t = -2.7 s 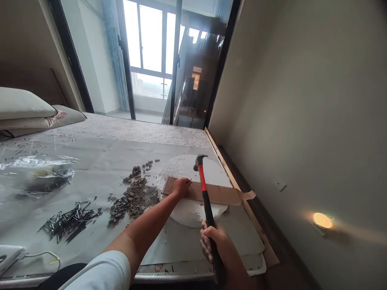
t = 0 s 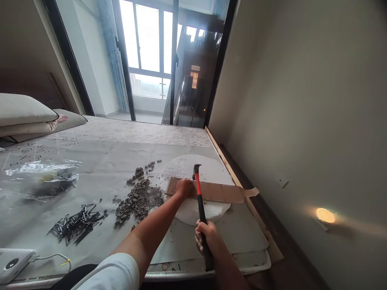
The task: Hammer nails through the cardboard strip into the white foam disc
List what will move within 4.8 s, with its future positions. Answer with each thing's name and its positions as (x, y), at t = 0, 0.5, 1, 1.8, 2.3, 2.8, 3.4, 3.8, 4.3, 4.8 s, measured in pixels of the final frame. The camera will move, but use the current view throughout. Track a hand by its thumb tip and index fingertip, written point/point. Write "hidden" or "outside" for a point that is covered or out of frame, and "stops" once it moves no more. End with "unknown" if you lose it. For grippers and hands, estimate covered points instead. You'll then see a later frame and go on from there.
claw hammer with red and black handle: (201, 209) (205, 205) (200, 210) (185, 209) (185, 202) (189, 200) (193, 199) (197, 197) (198, 199) (208, 205)
dark metal nail: hidden hidden hidden hidden hidden (135, 230) (192, 177) (198, 177) stops
left hand: (192, 183)/(192, 186) (191, 182)/(193, 181) (185, 176)/(188, 178) (129, 230)/(128, 232) unknown
right hand: (197, 225)/(200, 226) (198, 227)/(201, 226) (194, 231)/(198, 230) (177, 232)/(180, 229) (176, 222)/(181, 222) (181, 218)/(186, 220) (188, 223)/(191, 221) (191, 219)/(196, 219) (192, 219)/(195, 218) (200, 223)/(206, 225)

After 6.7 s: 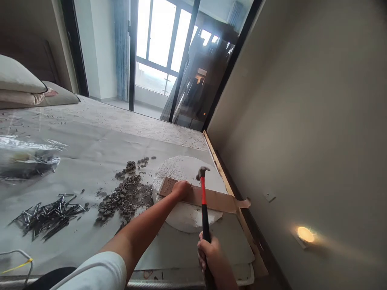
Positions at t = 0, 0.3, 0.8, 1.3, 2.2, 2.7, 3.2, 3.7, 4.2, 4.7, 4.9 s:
claw hammer with red and black handle: (205, 219) (202, 220) (207, 216) (200, 221) (201, 220) (199, 216) (204, 209) (206, 212) (208, 227) (211, 212) (212, 211)
dark metal nail: hidden hidden hidden hidden hidden hidden hidden hidden (153, 208) (190, 182) (194, 182)
left hand: (192, 186)/(189, 189) (192, 185)/(189, 187) (192, 185)/(190, 188) (191, 185)/(189, 188) (184, 174)/(189, 170) (121, 224)/(120, 226) (120, 234)/(117, 235) (118, 228)/(113, 236) (155, 210)/(153, 213) (192, 181)/(190, 184) (195, 182)/(193, 184)
right hand: (196, 239)/(199, 239) (196, 240)/(199, 240) (199, 242)/(201, 239) (194, 241)/(198, 242) (194, 241)/(198, 241) (193, 239)/(197, 239) (198, 231)/(200, 229) (197, 235)/(201, 236) (197, 248)/(199, 253) (205, 233)/(207, 232) (207, 231)/(208, 229)

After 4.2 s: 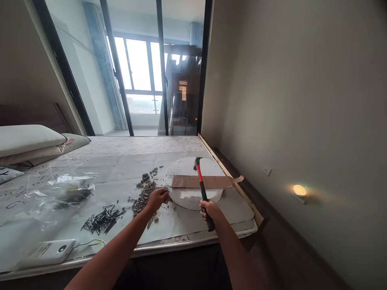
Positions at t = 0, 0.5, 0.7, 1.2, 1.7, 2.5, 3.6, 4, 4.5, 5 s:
dark metal nail: (168, 193) (191, 174) (195, 174) (194, 175) (195, 176) (195, 177) (195, 177) (195, 178) hidden hidden
left hand: (170, 193)/(169, 196) (193, 173)/(192, 176) (196, 173)/(195, 176) (195, 174)/(195, 177) (196, 175)/(195, 178) (195, 176)/(195, 179) (195, 177)/(195, 180) (195, 178)/(195, 180) (189, 173)/(190, 173) (165, 181)/(168, 180)
right hand: (199, 204)/(201, 206) (204, 196)/(205, 197) (205, 196)/(206, 196) (206, 198)/(207, 198) (205, 199)/(206, 198) (204, 200)/(206, 200) (201, 204)/(202, 203) (201, 204)/(204, 203) (203, 205)/(205, 204) (204, 208)/(207, 211)

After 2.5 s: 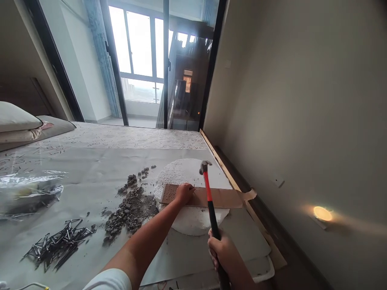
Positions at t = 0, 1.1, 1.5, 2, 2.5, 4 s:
claw hammer with red and black handle: (212, 215) (205, 224) (206, 226) (210, 221) (210, 228) (213, 226)
left hand: (195, 188)/(193, 191) (194, 189)/(194, 192) (193, 190)/(193, 193) (187, 184)/(188, 183) (152, 197)/(156, 194) (178, 200)/(181, 198)
right hand: (207, 241)/(211, 240) (201, 248)/(204, 245) (203, 249)/(206, 247) (205, 248)/(207, 246) (205, 253)/(211, 258) (209, 248)/(214, 252)

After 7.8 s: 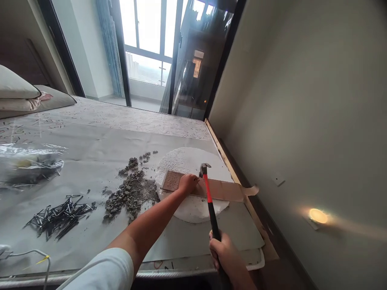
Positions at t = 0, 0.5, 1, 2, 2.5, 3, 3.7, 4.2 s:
claw hammer with red and black handle: (212, 214) (217, 210) (212, 217) (212, 227) (213, 228) (213, 224) (210, 223) (209, 220)
left hand: (200, 179)/(198, 182) (200, 181)/(199, 182) (192, 175)/(194, 174) (137, 201)/(138, 200) (122, 237)/(122, 239) (123, 235)/(128, 227) (150, 221)/(148, 221) (161, 223)/(155, 232)
right hand: (209, 242)/(212, 240) (209, 241)/(212, 239) (208, 243)/(210, 240) (206, 244)/(211, 254) (205, 248)/(209, 254) (205, 241)/(209, 247) (202, 245)/(203, 241) (201, 231)/(196, 237)

